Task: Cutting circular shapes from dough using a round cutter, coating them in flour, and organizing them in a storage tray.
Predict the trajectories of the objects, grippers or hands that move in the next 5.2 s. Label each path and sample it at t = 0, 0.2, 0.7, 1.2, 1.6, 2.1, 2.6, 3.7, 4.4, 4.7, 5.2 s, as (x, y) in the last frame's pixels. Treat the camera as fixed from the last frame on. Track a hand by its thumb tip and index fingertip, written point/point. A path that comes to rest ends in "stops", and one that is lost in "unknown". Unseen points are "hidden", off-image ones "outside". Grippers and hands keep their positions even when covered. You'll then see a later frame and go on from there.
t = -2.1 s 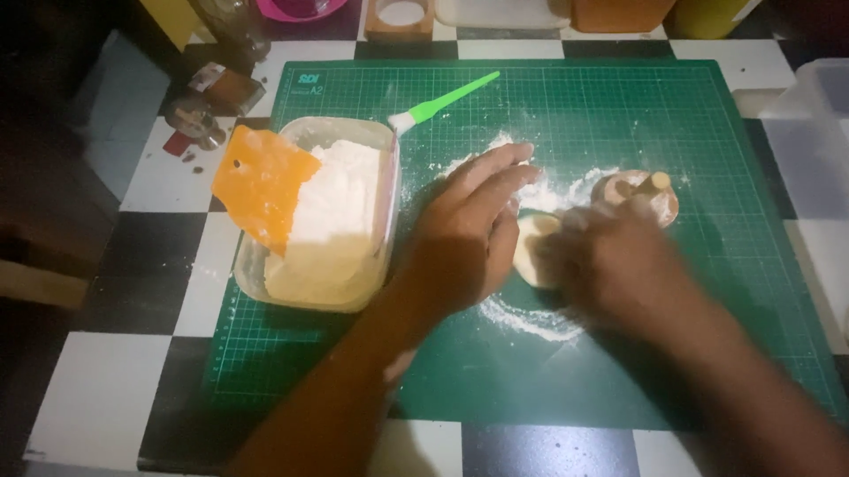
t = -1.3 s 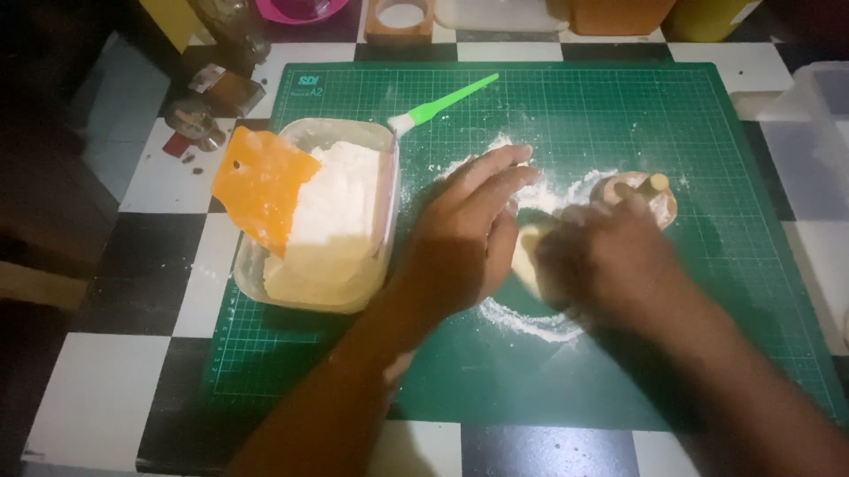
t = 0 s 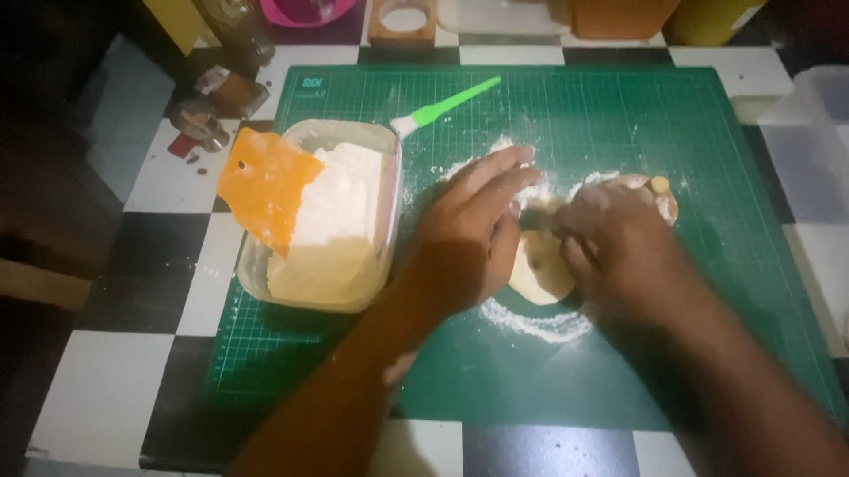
flat dough ring: (541, 268) (539, 270) (544, 256) (539, 249) (537, 250) (527, 276) (538, 239) (541, 263) stops
round wooden dough cutter: (645, 200) (645, 200) (645, 200) (645, 200) (645, 200) (645, 200) (645, 200) (635, 214) (543, 251) (544, 249) (561, 231)
right hand: (552, 252)/(533, 249) (546, 261)/(531, 252) (563, 263)/(556, 255) (566, 288)/(550, 259) (543, 288)/(558, 284) (521, 302)/(530, 277) (528, 291)/(546, 281) (626, 229)/(613, 224) (539, 252)/(526, 242) (545, 249)/(532, 242) (558, 218)/(538, 230)

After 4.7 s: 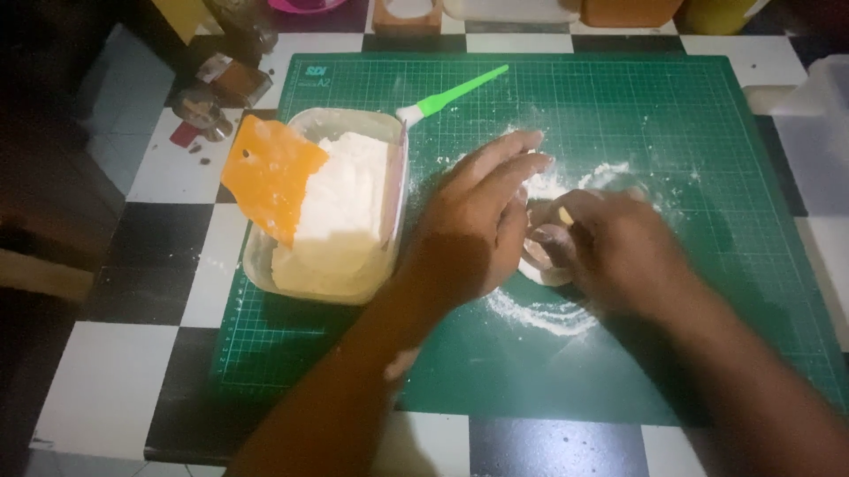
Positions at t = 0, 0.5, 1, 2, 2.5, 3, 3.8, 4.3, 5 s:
round wooden dough cutter: (554, 236) (575, 215) (615, 208) (614, 279) (639, 228) (631, 225) hidden hidden (677, 186)
left hand: (522, 198)/(539, 153) (521, 198)/(538, 151) (519, 199)/(537, 155) (502, 229)/(506, 232) (491, 225)/(508, 214) (503, 205)/(535, 141) outside outside outside
right hand: (554, 237)/(540, 231) (568, 205)/(547, 218) (609, 194)/(596, 214) (594, 274)/(598, 275) (630, 219)/(649, 204) (604, 240)/(594, 207) (546, 162)/(526, 169) (482, 225)/(473, 225) (705, 198)/(647, 148)

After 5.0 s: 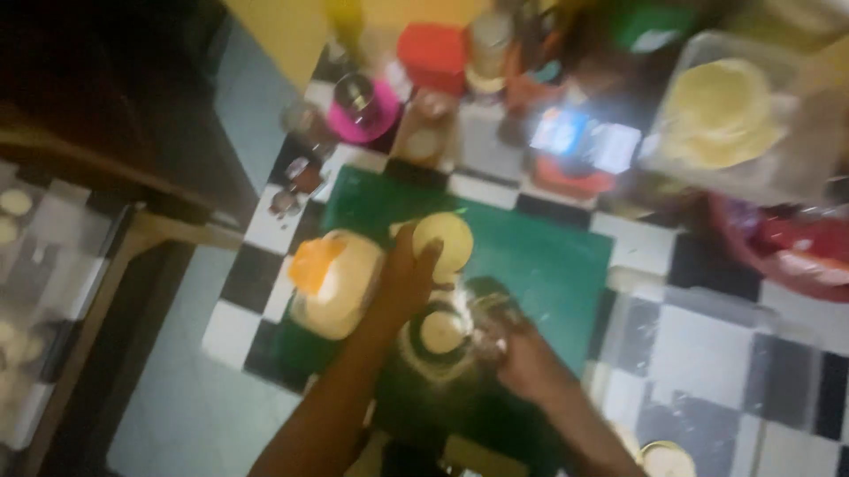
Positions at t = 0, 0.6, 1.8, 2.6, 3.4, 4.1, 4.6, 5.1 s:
flat dough ring: (442, 331) (435, 336) (422, 346) (424, 345) (440, 351) (577, 395) (711, 468) (672, 467)
round yellow dough liner: (443, 244) (377, 324) (430, 348) (430, 347) (442, 352) (572, 393) (706, 468) (673, 472)
dough ring on yellow liner: (667, 462) (667, 462) (667, 462) (667, 462) (667, 462) hidden hidden (732, 473)
left hand: (436, 239)/(434, 227) (350, 325)/(350, 306) (389, 375)/(402, 333) (392, 358)/(403, 330) (417, 373)/(428, 337) (582, 417)/(583, 387) outside/(725, 456) outside/(684, 444)
right hand: (481, 350)/(473, 314) (423, 346)/(437, 315) (407, 345)/(415, 328) (417, 342)/(422, 321) (436, 394)/(433, 333) (628, 437)/(634, 386) (768, 453)/(736, 443) (733, 444)/(716, 431)

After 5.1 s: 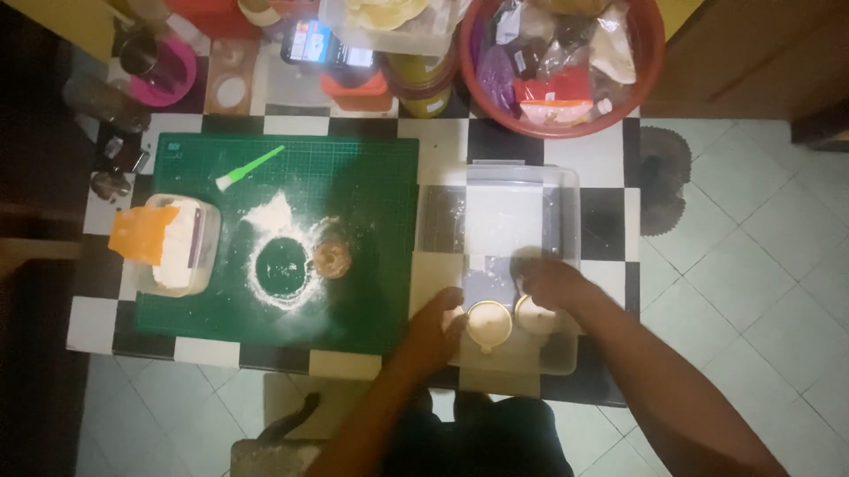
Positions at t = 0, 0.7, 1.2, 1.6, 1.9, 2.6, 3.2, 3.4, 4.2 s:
purple dough scraper: (196, 238) (196, 238) (196, 238) (196, 238) (196, 238) (196, 238) (155, 236) (157, 221) (273, 229)
dough ring on yellow liner: (536, 313) (534, 323) (533, 325) (532, 329) (530, 334) hidden hidden hidden hidden
left hand: (463, 316)/(460, 292) (468, 331)/(475, 306) (460, 332)/(472, 303) (442, 320)/(457, 294) (392, 334)/(397, 307) (140, 312)/(141, 288) (118, 260)/(124, 252) (102, 253)/(110, 245) (58, 287)/(54, 265)
right hand: (530, 288)/(523, 284) (511, 297)/(517, 299) (509, 301)/(519, 307) (504, 297)/(508, 294) (488, 272)/(484, 267) (191, 262)/(211, 243) (119, 246)/(148, 242) (131, 238)/(159, 234) (345, 194)/(329, 205)

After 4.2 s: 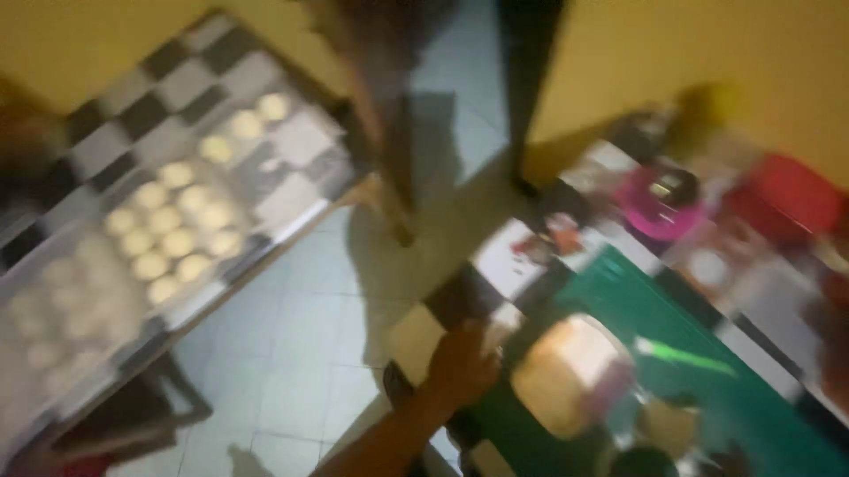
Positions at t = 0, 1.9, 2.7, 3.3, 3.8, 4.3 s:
dough ball: (218, 148) (250, 156) (591, 366) (573, 364) (567, 358) (558, 365)
right hand: (717, 423)/(691, 416) (236, 161)/(245, 144) (579, 383)/(598, 350) (569, 375)/(578, 360) (559, 366)/(569, 350) (560, 372)/(573, 354)

